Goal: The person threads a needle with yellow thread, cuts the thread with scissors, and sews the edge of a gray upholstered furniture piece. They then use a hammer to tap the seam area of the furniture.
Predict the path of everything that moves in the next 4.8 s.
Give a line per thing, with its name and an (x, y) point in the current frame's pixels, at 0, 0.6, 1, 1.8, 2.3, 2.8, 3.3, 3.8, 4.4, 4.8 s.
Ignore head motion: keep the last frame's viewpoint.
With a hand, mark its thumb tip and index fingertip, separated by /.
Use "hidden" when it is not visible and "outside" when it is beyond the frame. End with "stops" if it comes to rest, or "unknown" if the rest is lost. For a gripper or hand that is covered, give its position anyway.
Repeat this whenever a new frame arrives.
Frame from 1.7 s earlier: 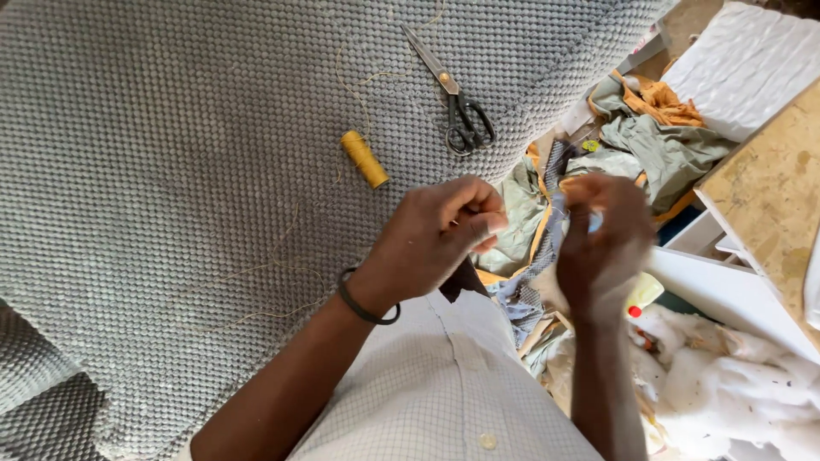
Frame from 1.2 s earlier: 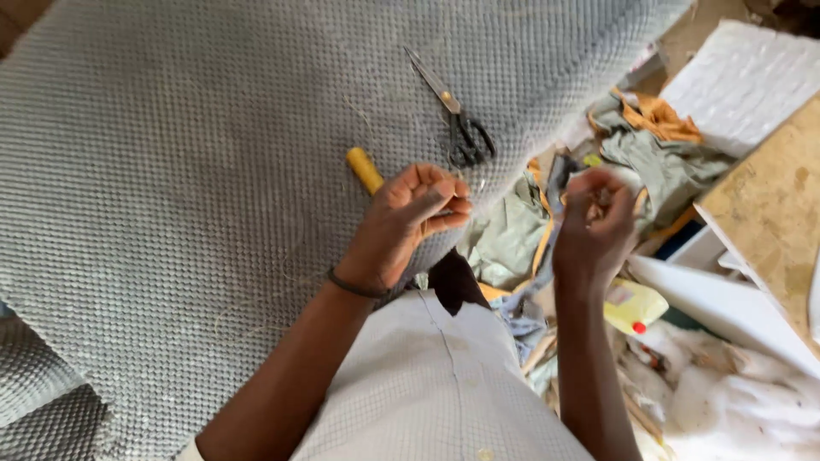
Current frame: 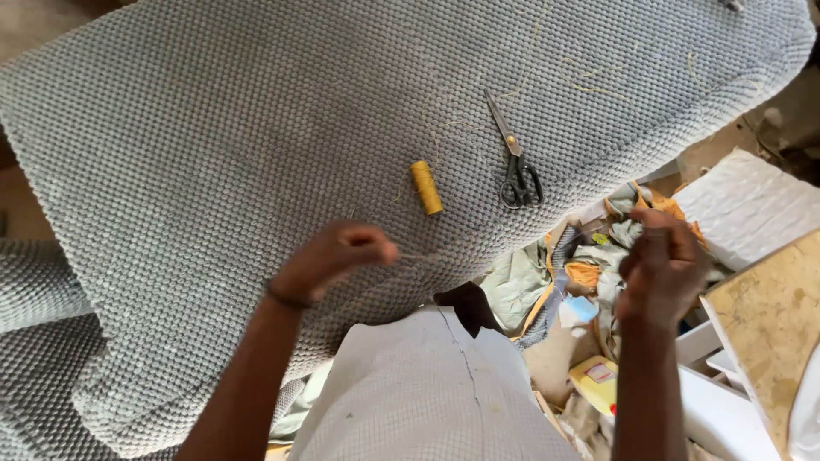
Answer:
black-handled scissors: (515, 154) (515, 154) (515, 154) (550, 135) outside outside outside hidden hidden hidden
sewing needle: hidden hidden hidden hidden hidden hidden hidden hidden (380, 320) (335, 303)
length of yellow thread: (429, 256) (390, 235) (384, 290) (457, 243) (579, 92) (537, 28) outside (457, 246) outside outside
left hand: (397, 248)/(371, 269) (239, 237)/(254, 257) (208, 339)/(228, 357) (328, 241)/(344, 264) (474, 105)/(471, 135) outside/(562, 17) (545, 16)/(547, 29) (449, 260)/(461, 272) outside outside
right hand: (649, 215)/(635, 212) (679, 182)/(677, 180) (691, 173)/(692, 154) (546, 148)/(557, 147) outside outside outside (462, 229)/(454, 230) (352, 340)/(359, 334) (313, 320)/(311, 315)

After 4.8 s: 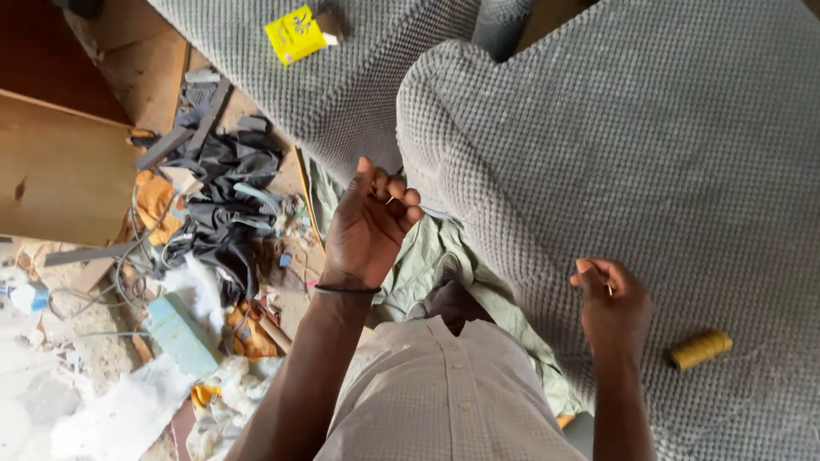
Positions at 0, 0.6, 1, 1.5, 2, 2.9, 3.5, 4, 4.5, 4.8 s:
sewing needle: (609, 287) (581, 155) hidden hidden hidden (550, 225) (542, 231) (536, 236) (548, 221) hidden
length of yellow thread: (442, 218) (463, 208) (479, 201) (501, 191) (525, 209) (530, 196) (534, 196) (533, 199) stops
left hand: (360, 164)/(383, 188) (464, 48)/(519, 128) (500, 48)/(500, 133) (505, 170)/(509, 175) (527, 177)/(528, 187) (523, 200)/(517, 210) (532, 191)/(528, 195) (526, 195)/(517, 202) (515, 203)/(512, 212) (526, 208)/(522, 209)
right hand: (584, 266)/(582, 261) (542, 146)/(554, 132) (503, 114)/(510, 112) (541, 198)/(532, 203) (557, 223)/(544, 233) (540, 201)/(528, 206) (541, 207)/(517, 210) (534, 208)/(525, 216) (541, 200)/(529, 206) (543, 200)/(535, 210)

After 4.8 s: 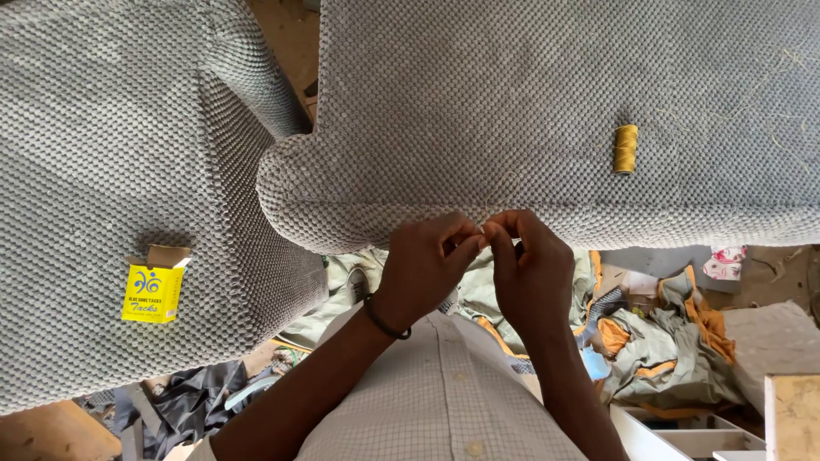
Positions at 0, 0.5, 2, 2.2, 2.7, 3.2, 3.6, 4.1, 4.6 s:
sewing needle: hidden hidden (514, 204) hidden hidden hidden hidden (497, 209) (488, 204)
length of yellow thread: (483, 229) (488, 224) (474, 218) (496, 218) (484, 226) (484, 235) (475, 229) (463, 231) (453, 222)
left hand: (485, 237)/(482, 238) (487, 228)/(488, 231) (475, 216)/(472, 223) (478, 225)/(476, 231) (486, 229)/(484, 217) (483, 244)/(485, 251) (476, 235)/(475, 232) (465, 237)/(466, 246) (448, 222)/(455, 227)
right hand: (489, 221)/(491, 231) (498, 216)/(499, 225) (476, 219)/(480, 218) (519, 208)/(519, 209) (493, 228)/(493, 227) (493, 230)/(487, 236) (480, 233)/(467, 243) (456, 235)/(466, 226) (451, 227)/(455, 220)

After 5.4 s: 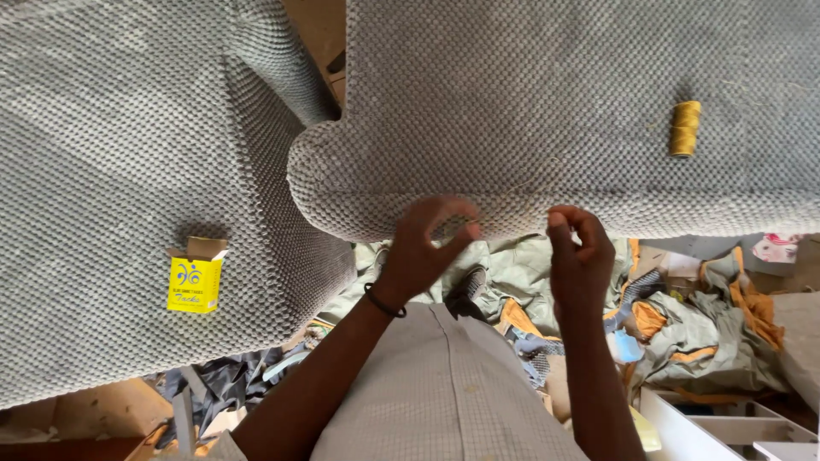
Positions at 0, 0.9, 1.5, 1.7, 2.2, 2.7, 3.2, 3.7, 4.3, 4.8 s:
length of yellow thread: (512, 223) (520, 206) (518, 217) (520, 214) (518, 201) (524, 186) (618, 313) (606, 297) (603, 299) (586, 303)
left hand: (480, 225)/(475, 206) (328, 173)/(292, 164) (313, 129)/(310, 133) (298, 143)/(311, 147) (299, 143)/(295, 132) (300, 144)/(301, 132) (391, 278)/(386, 280) (450, 291)/(423, 245) (484, 291)/(477, 241) (453, 293)/(475, 265)
right hand: (555, 214)/(555, 212) (464, 243)/(462, 246) (496, 240)/(467, 237) (474, 234)/(455, 236) (438, 239)/(429, 243) (470, 238)/(462, 243) (515, 286)/(507, 293) (557, 358)/(560, 347) (531, 327)/(520, 305) (556, 380)/(554, 373)

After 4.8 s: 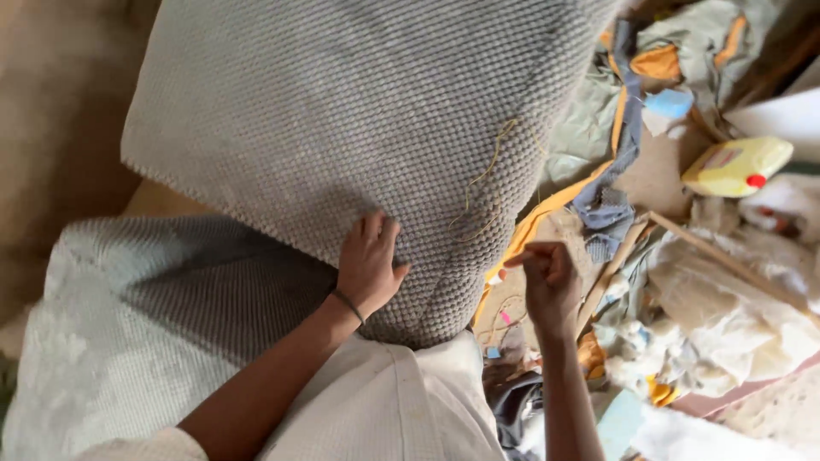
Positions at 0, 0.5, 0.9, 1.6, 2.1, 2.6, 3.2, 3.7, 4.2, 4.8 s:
sewing needle: hidden (450, 339) (465, 347) (457, 336) (417, 392) (385, 404) (348, 418) (391, 359) (397, 357) (386, 354)
length of yellow thread: (484, 173) (473, 185) (474, 228) (469, 235) (453, 257) (341, 357) (403, 284) (437, 253) stops
left hand: (405, 271)/(393, 237) (387, 277)/(387, 248) (386, 271)/(388, 249) (386, 269)/(389, 245) (380, 274)/(385, 247) (370, 312)/(403, 306) (365, 340)/(383, 332) (405, 336)/(411, 337) (401, 345)/(404, 342) (382, 329)/(385, 325)
right hand: (526, 254)/(523, 249) (454, 350)/(457, 338) (468, 352)/(462, 350) (456, 327)/(447, 320) (421, 382)/(422, 379) outside (352, 407)/(357, 398) (389, 347)/(391, 345) (394, 346)/(399, 345) (385, 343)/(389, 341)

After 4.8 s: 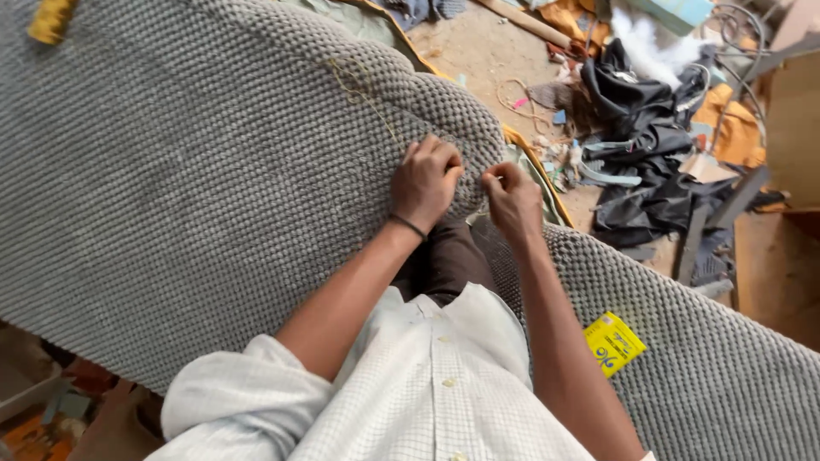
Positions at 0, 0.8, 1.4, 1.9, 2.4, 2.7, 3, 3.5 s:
sewing needle: (497, 178) (475, 168) (472, 163) (469, 158) (469, 155) (470, 154) (470, 154) hidden
left hand: (461, 174)/(453, 167) (466, 161)/(464, 153) (450, 145)/(458, 143) (460, 158)/(458, 148) (460, 158)/(463, 155) (460, 160)/(463, 154) (460, 157)/(465, 152) (459, 151)/(457, 137)
right hand: (484, 177)/(485, 176) (479, 178)/(478, 180) (482, 177)/(480, 179) (481, 164)/(479, 164) (479, 160)/(479, 165) (479, 160)/(480, 162) (480, 161)/(481, 156) (488, 173)/(493, 176)

